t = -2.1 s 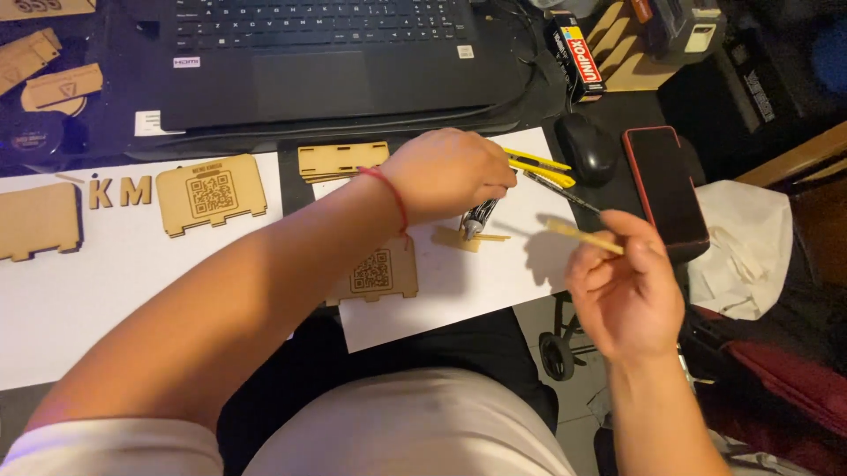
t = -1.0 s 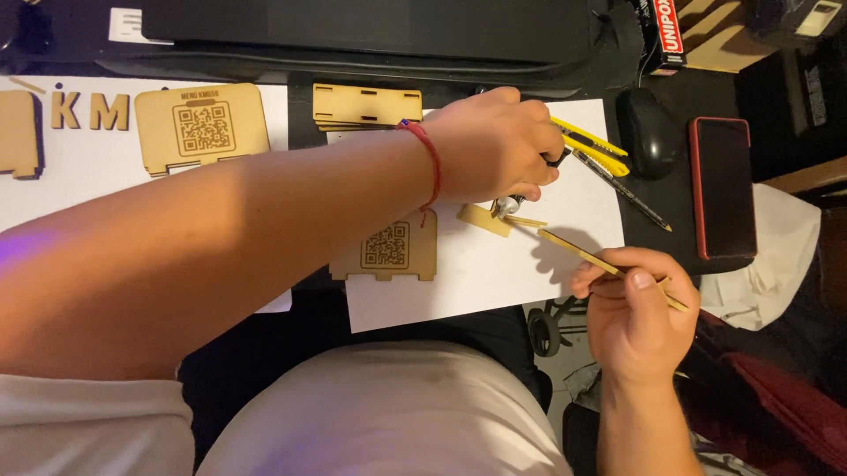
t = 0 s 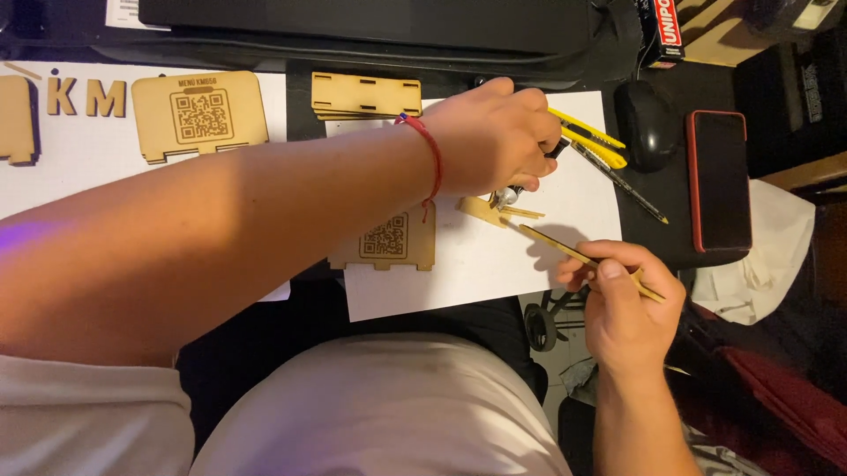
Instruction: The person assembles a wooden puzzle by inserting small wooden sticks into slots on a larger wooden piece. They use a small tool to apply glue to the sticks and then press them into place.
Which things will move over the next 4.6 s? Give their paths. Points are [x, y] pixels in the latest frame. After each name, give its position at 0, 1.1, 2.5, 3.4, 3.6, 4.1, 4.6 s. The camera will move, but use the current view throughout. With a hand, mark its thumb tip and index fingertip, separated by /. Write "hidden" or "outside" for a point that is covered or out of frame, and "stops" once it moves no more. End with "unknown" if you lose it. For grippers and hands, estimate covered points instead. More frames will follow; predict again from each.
Unipox glue tube: [517, 186] [542, 165] [609, 157] [548, 251] [553, 264] [559, 282] [571, 297]
thin wooden applicator stick: [592, 263] [553, 255] hidden hidden [686, 387] stops
left hand: [538, 185]/[529, 178] [533, 181]/[517, 167] [606, 227]/[625, 190] [509, 267]/[480, 260] [516, 271]/[470, 287] [529, 295]/[475, 304] [514, 289]/[477, 312]
right hand: [604, 262]/[586, 250] [537, 268]/[529, 254] [570, 212]/[564, 202] [532, 279]/[519, 283] [531, 290]/[512, 281] [533, 298]/[518, 297] [558, 311]/[539, 315]

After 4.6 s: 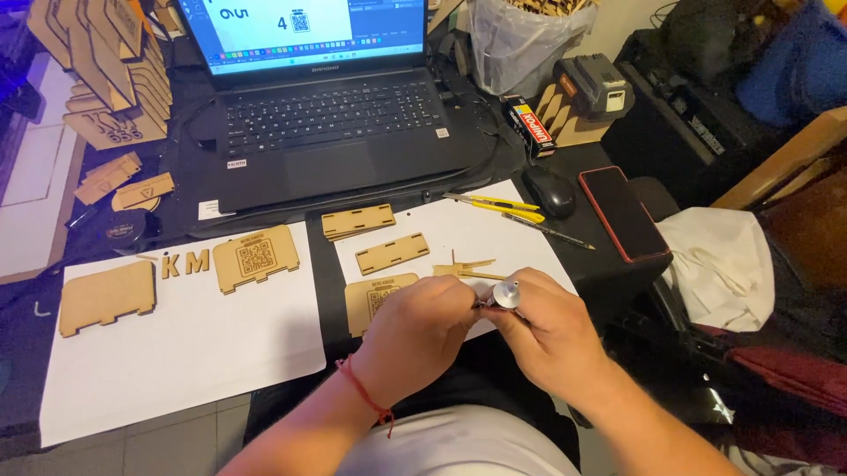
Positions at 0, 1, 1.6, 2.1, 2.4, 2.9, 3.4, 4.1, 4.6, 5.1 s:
Unipox glue tube: [502, 296] [501, 301] [495, 260] [465, 239] [467, 237] [474, 233] stops
thin wooden applicator stick: [494, 276] [494, 276] [494, 276] [494, 276] [494, 276] [494, 276] [462, 271] [456, 273] [451, 279] [439, 279]
left hand: [469, 306]/[448, 326] [514, 311]/[503, 293] [492, 266]/[499, 241] [458, 235]/[450, 239] [447, 236]/[449, 245] [448, 239]/[461, 247] [458, 247]/[465, 255] [435, 269]/[466, 255] [440, 275]/[467, 253] [439, 275]/[464, 253]
right hand: [492, 305]/[485, 314] [493, 296]/[500, 324] [509, 257]/[498, 243] [486, 241]/[471, 224] [481, 247]/[470, 232] [505, 254]/[498, 244] [498, 281]/[493, 277] [501, 282]/[494, 277] [508, 295]/[504, 301] [494, 290]/[493, 303]

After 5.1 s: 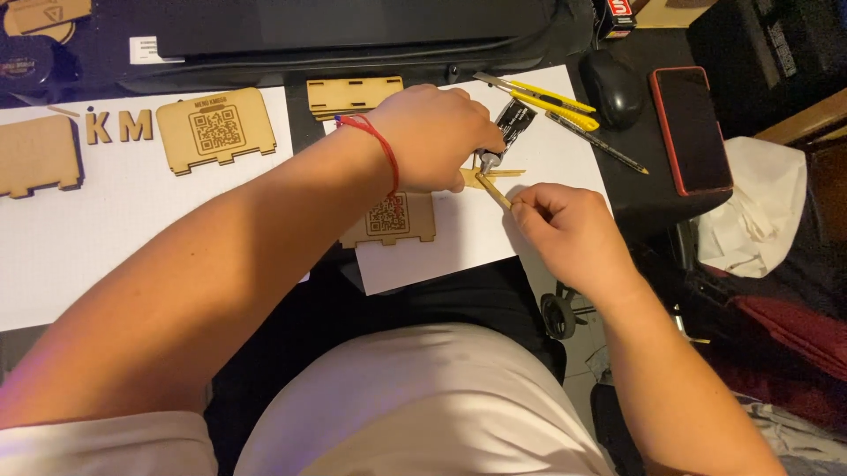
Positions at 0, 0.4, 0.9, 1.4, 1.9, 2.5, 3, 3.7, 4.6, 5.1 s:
thin wooden applicator stick: [504, 202] [516, 198] [580, 200] [499, 302] [548, 406] hidden hidden hidden hidden hidden
wooden QR code panel with tabs: [388, 216] [388, 216] [388, 216] [372, 231] [391, 254] hidden hidden hidden hidden hidden
left hand: [456, 181]/[490, 157] [457, 184]/[492, 152] [422, 187]/[419, 150] [353, 243]/[344, 201] [357, 206]/[356, 203] [355, 342]/[384, 289] [370, 388]/[394, 319] [394, 390]/[421, 332] [399, 390]/[423, 332] [400, 397]/[427, 330]
right hand: [521, 209]/[516, 223] [534, 202]/[525, 204] [590, 199]/[578, 201] [530, 262]/[521, 260] [539, 290]/[527, 290] [563, 353]/[547, 326] [570, 386]/[550, 363] [595, 389]/[580, 367] [581, 415]/[561, 392] [553, 420]/[536, 406]

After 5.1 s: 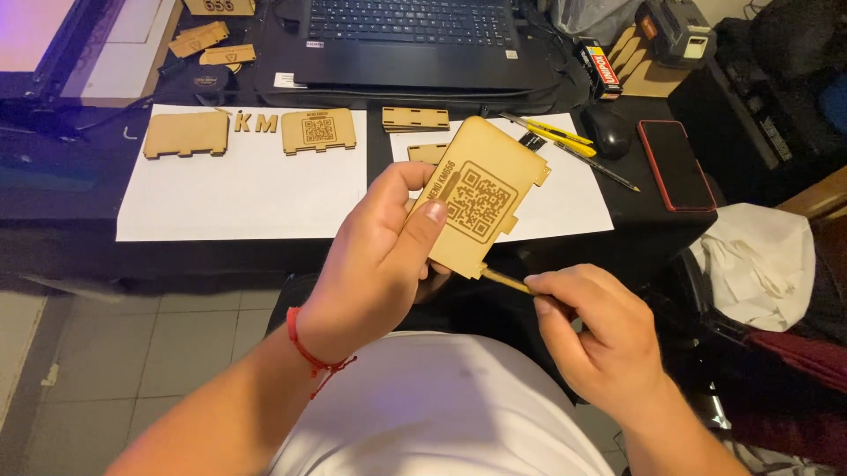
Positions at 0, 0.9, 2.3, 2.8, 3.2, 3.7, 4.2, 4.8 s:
Unipox glue tube: [531, 143] [531, 143] [531, 143] [531, 143] [531, 143] [516, 164] [517, 166] [522, 162]
thin wooden applicator stick: [519, 286] [507, 297] [512, 289] [582, 251] [557, 205] [521, 203] stops
wooden QR code panel with tabs: [478, 198] [480, 201] [488, 224] [467, 202] [439, 115] [572, 111] [571, 131] [570, 119]
left hand: [440, 207]/[457, 192] [443, 208]/[458, 194] [451, 226]/[471, 226] [439, 212]/[445, 204] [421, 128]/[427, 121] [550, 107]/[553, 108] [554, 123]/[552, 126] [550, 114]/[554, 113]
right hand: [545, 297]/[532, 284] [535, 305]/[518, 293] [532, 294]/[510, 286] [599, 258]/[585, 245] [571, 214]/[559, 196] [534, 210]/[521, 217] stops

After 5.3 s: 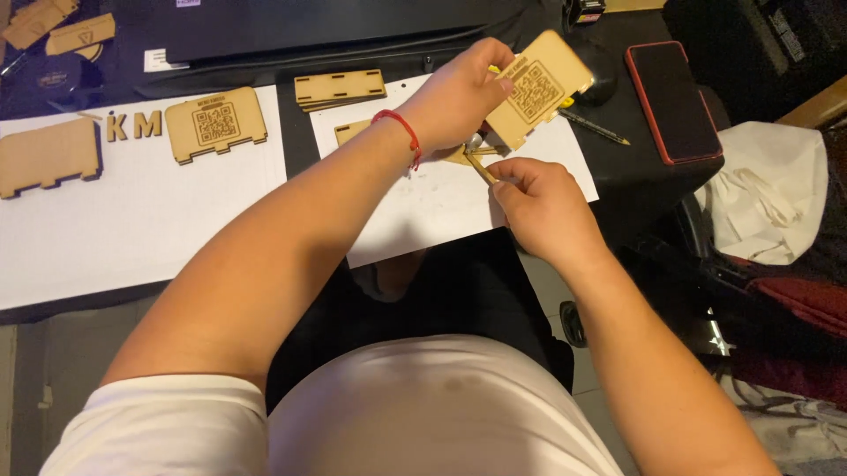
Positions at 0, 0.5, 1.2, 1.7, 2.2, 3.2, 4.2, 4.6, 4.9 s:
Unipox glue tube: [479, 135] [481, 123] [489, 102] stops
thin wooden applicator stick: [487, 176] [500, 184] [493, 174] [496, 170] [504, 174] [521, 179] [497, 167] stops
wooden QR code panel with tabs: [535, 90] [531, 84] [482, 57] [464, 83] [480, 89] [487, 63] [548, 69] [548, 72] [548, 52]
left hand: [509, 77]/[515, 79] [510, 72]/[514, 74] [451, 59]/[460, 55] [436, 87]/[447, 83] [449, 88]/[460, 85] [455, 67]/[466, 63] [518, 62]/[524, 63] [520, 63]/[526, 67] [520, 48]/[528, 48]
right hand: [503, 186]/[485, 183] [514, 194]/[494, 186] [506, 184]/[487, 181] [512, 182]/[492, 179] [514, 179]/[495, 172] [537, 190]/[518, 178] [512, 179]/[499, 171] stops

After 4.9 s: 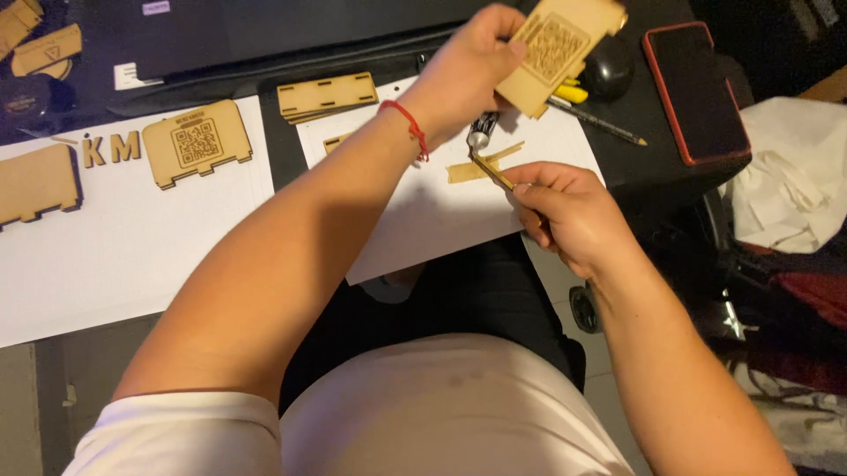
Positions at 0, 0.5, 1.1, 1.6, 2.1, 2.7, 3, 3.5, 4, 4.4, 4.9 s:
thin wooden applicator stick: [502, 180] [498, 179] [496, 177] [495, 178] [501, 173] [583, 167] [635, 167] [591, 209] [613, 242] [585, 269] [603, 274]
wooden QR code panel with tabs: [556, 49] [564, 83] [566, 88] [565, 88] [565, 86] [558, 36] [553, 30] [543, 103] [543, 152] [535, 168] [520, 197]
left hand: [524, 45]/[533, 44] [533, 75]/[543, 79] [531, 77]/[542, 84] [532, 79]/[544, 84] [532, 77]/[542, 82] [525, 52]/[533, 46] [513, 40]/[514, 34] [486, 114]/[495, 106] [477, 162]/[485, 151] [471, 177]/[479, 164] [475, 212]/[491, 191]
right hand: [517, 190]/[503, 184] [515, 188]/[502, 181] [515, 188]/[501, 181] [511, 187]/[496, 180] [518, 187]/[503, 169] [591, 180]/[585, 158] [648, 181]/[641, 156] [619, 225]/[610, 210] [646, 262]/[631, 250] [634, 277]/[616, 264] [630, 297]/[614, 270]

